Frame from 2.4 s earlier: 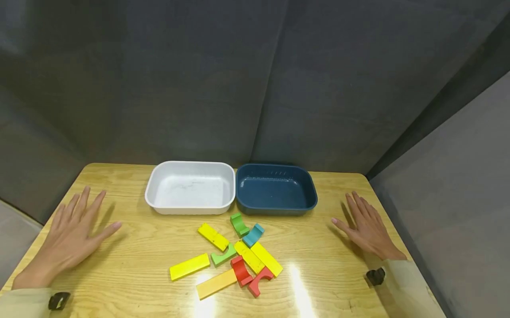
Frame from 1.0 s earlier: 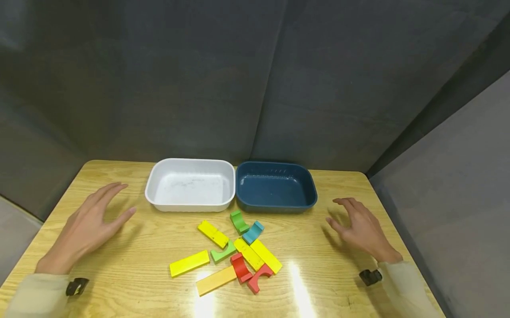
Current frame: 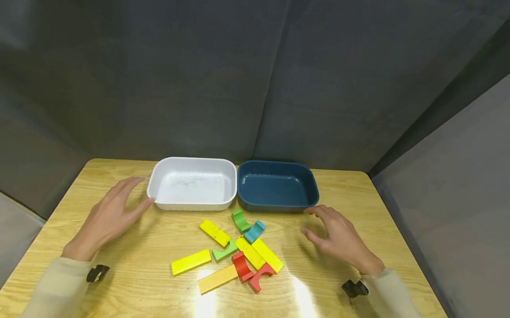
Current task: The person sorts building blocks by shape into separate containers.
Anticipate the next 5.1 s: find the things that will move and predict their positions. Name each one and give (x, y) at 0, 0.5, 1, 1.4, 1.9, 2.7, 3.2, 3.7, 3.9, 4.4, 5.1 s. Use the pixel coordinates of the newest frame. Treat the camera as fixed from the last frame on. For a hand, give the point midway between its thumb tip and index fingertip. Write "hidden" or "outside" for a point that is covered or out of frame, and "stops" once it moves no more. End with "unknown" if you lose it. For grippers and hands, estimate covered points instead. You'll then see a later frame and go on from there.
yellow rectangular block: (268, 255) (268, 255) (268, 255) (268, 255) (268, 255) (267, 253) (268, 251) (270, 251) (271, 252) (272, 251) (275, 246)
left hand: (160, 188) (165, 185) (168, 182) (169, 182) unknown
right hand: (309, 219) (296, 224) (287, 229) (278, 240) (271, 248) (270, 248) (272, 248) (274, 249) (275, 249) (277, 249) (280, 243)

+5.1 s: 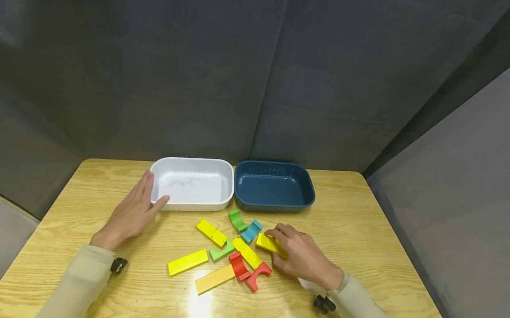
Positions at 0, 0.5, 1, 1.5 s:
yellow rectangular block: (272, 246) (266, 233) (256, 217) (237, 196)
right hand: (276, 242) (271, 231) (261, 215) (243, 195)

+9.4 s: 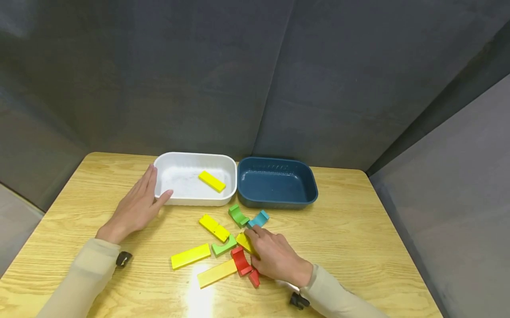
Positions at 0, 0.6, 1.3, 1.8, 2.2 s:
yellow rectangular block: (249, 245) (253, 243) (251, 236) (241, 219) (228, 200)
right hand: (256, 240) (262, 239) (260, 234) (249, 217) (237, 200)

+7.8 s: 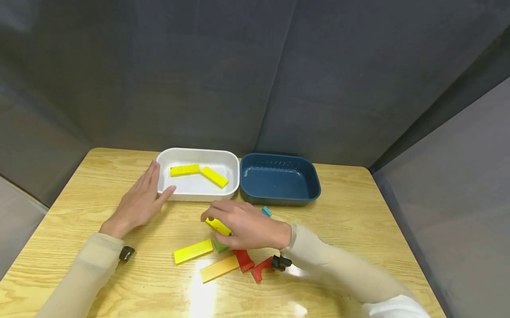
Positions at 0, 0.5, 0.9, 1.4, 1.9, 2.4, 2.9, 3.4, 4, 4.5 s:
light orange rectangular block: (220, 269) (220, 269) (220, 269) (220, 269) (219, 270) (219, 271) (218, 272) (218, 271) (218, 261) (219, 244)
right hand: (216, 225) (220, 252) (219, 267) (222, 270) (218, 270) (217, 271) (218, 270) (219, 268) (219, 258) (221, 242)

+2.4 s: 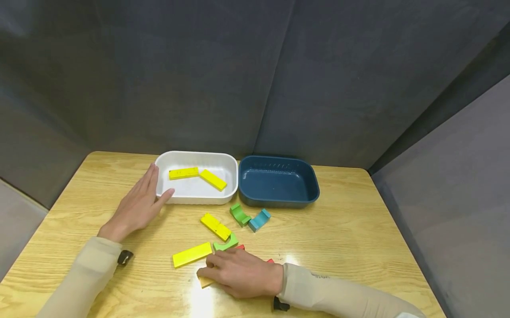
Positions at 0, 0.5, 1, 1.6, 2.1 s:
light orange rectangular block: (218, 274) (217, 275) (217, 274) (217, 263) (218, 247)
right hand: (216, 274) (217, 273) (217, 271) (218, 261) (220, 245)

